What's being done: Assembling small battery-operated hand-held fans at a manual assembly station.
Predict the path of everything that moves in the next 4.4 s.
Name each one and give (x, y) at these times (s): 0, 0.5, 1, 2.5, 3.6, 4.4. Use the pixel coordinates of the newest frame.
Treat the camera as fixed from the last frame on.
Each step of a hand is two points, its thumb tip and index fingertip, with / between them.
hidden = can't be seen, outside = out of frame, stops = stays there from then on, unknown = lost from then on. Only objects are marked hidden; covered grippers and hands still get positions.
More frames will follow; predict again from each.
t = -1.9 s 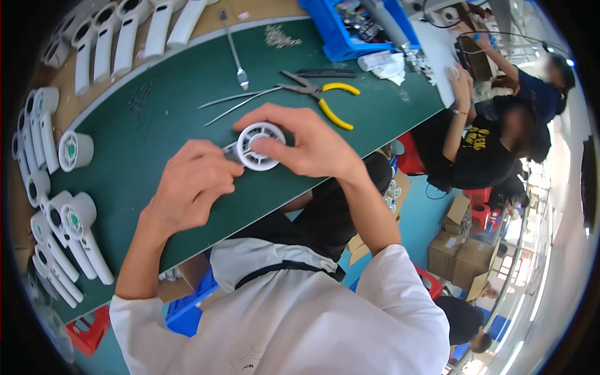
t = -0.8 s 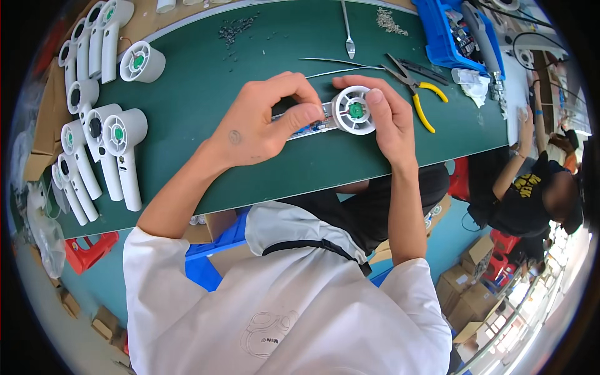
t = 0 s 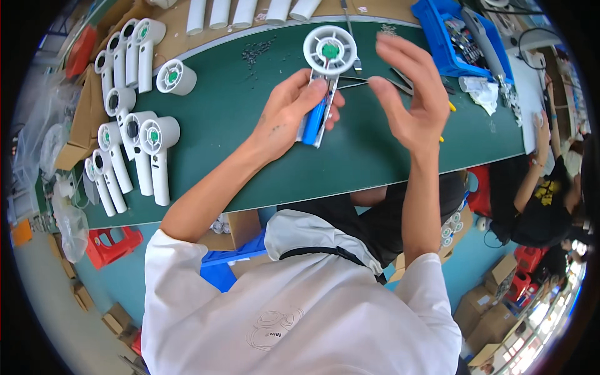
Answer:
white hand-held fan body with blue battery: (324, 80) (318, 85) (328, 93) (315, 92) (320, 93) (326, 97)
left hand: (326, 86)/(336, 93) (314, 84)/(326, 84) (326, 93)/(336, 96) (313, 96)/(319, 74) (316, 96)/(314, 73) (322, 104)/(333, 89)
right hand: (366, 87)/(371, 53) (338, 119)/(328, 108) (341, 125)/(330, 120) (331, 96)/(337, 90) (336, 89)/(348, 95) (347, 96)/(342, 90)

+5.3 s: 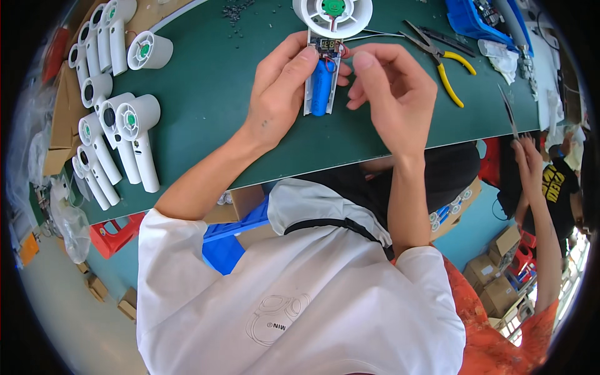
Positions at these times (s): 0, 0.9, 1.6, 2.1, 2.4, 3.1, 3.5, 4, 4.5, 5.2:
white hand-held fan body with blue battery: (327, 44) (327, 49) (332, 55) (335, 56) (336, 56) (337, 59) (336, 59) (334, 52) (308, 29) (282, 23)
left hand: (313, 48)/(338, 45) (317, 53)/(334, 51) (315, 48)/(329, 52) (321, 50)/(334, 54) (324, 52)/(334, 66) (324, 58)/(335, 68) (324, 67)/(337, 64) (323, 63)/(339, 62) (327, 58)/(324, 37) (300, 37)/(299, 27)
right hand: (354, 57)/(351, 54) (330, 58)/(329, 68) (345, 57)/(344, 56) (347, 61)/(348, 60) (350, 66)/(349, 63) (351, 68)/(350, 64) (350, 70)/(351, 65) (355, 62)/(346, 55) (346, 76)/(338, 67) (337, 82)/(330, 74)

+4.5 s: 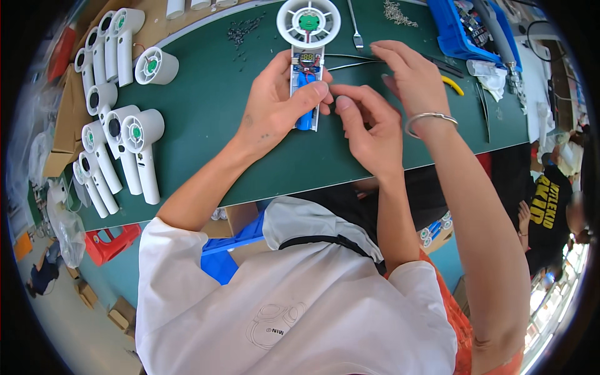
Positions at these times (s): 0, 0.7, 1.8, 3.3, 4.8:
white hand-held fan body with blue battery: (307, 56) (285, 49) (301, 58) (313, 50) (344, 88)
metal tweezers: (484, 111) hidden (492, 110) (439, 62) (520, 103)
left hand: (324, 85)/(322, 63) (300, 64)/(300, 54) (310, 76)/(311, 55) (326, 66)/(321, 44) (440, 61)/(445, 51)
right hand: (341, 101)/(334, 92) (332, 106)/(326, 98) (481, 116)/(488, 115) (402, 62)/(412, 63) (466, 92)/(481, 79)

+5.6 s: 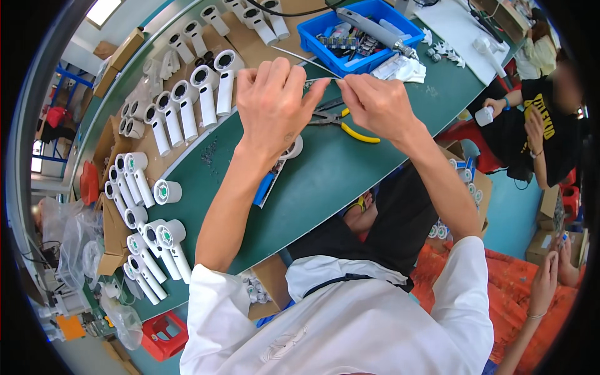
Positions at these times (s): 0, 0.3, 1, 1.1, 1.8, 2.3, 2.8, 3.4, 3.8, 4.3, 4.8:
metal tweezers: (325, 80) (322, 81) (316, 102) (315, 103) (309, 86) (338, 101) (356, 111) (330, 89) stops
left hand: (322, 83)/(298, 85) (318, 90)/(299, 91) (311, 112)/(291, 104) (310, 115)/(289, 112) (290, 107)/(273, 87) (300, 117)/(294, 108) (290, 126)/(279, 107) (284, 172)/(266, 157) (277, 177)/(267, 155) stops
right hand: (344, 86)/(350, 87) (345, 87)/(349, 86) (337, 112)/(336, 105) (334, 111)/(333, 105) (341, 103)/(338, 98) (339, 116)/(343, 86) (388, 118)/(385, 118) (314, 155)/(309, 143) (287, 162)/(281, 155) (290, 163)/(285, 155) (286, 171)/(285, 157)

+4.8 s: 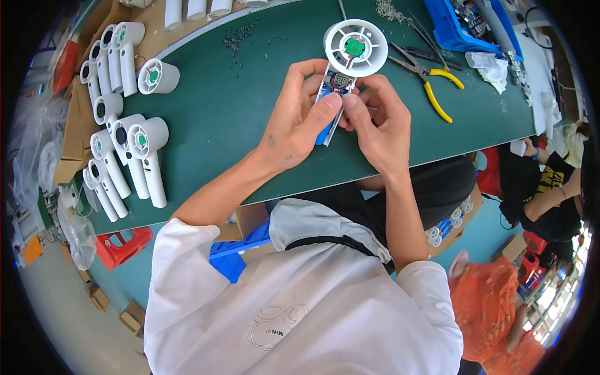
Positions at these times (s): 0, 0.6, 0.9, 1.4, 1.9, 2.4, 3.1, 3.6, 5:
white hand-held fan body with blue battery: (342, 78) (375, 103) (505, 149) (512, 154) (497, 119) (428, 68) (402, 60) (394, 63) (390, 64)
white plastic handle cover: (480, 59) (480, 59) (480, 59) (483, 59) (406, 94) (350, 66) (356, 78) (359, 85) (359, 87)
left hand: (341, 103)/(333, 68) (339, 122)/(335, 80) (425, 94)/(435, 70) (460, 64)/(469, 58) (404, 115)/(400, 89) (344, 79)/(342, 58) (359, 92)/(352, 61) unknown
right hand: (346, 99)/(348, 81) (353, 106)/(348, 85) (477, 137)/(463, 109) (485, 133)/(479, 117) (441, 88)/(443, 81) (425, 77)/(394, 51) (402, 73)/(386, 53) (388, 78)/(383, 54) (388, 81)/(382, 58)

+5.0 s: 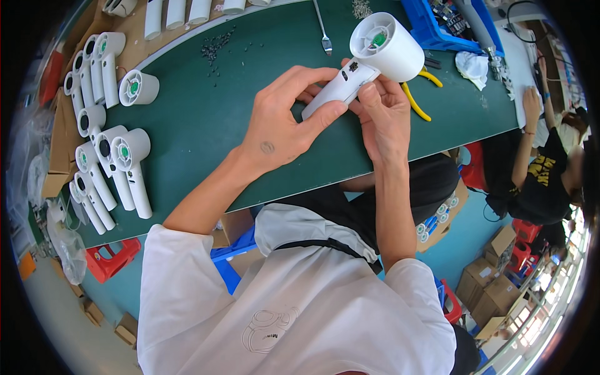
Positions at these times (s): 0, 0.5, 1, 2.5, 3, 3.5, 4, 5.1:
white hand-held fan body with blue battery: (364, 68) (365, 77) (371, 85) (362, 80) (359, 77) (353, 76) (353, 71) (347, 59)
white plastic handle cover: (336, 91) (339, 105) (347, 109) (341, 105) (339, 103) (333, 101) (335, 102) (317, 94)
left hand: (344, 105)/(337, 75) (351, 115)/(337, 89) (352, 126)/(338, 97) (351, 124)/(340, 101) (348, 119)/(344, 103) (338, 115)/(339, 100) (336, 108)/(345, 104) (300, 78)/(345, 107)
right hand: (365, 84)/(359, 60) (364, 83)/(346, 61) (381, 101)/(346, 70) (362, 96)/(335, 69) (359, 93)/(337, 70) (353, 97)/(329, 74) (356, 91)/(332, 71) (356, 91)/(344, 57)

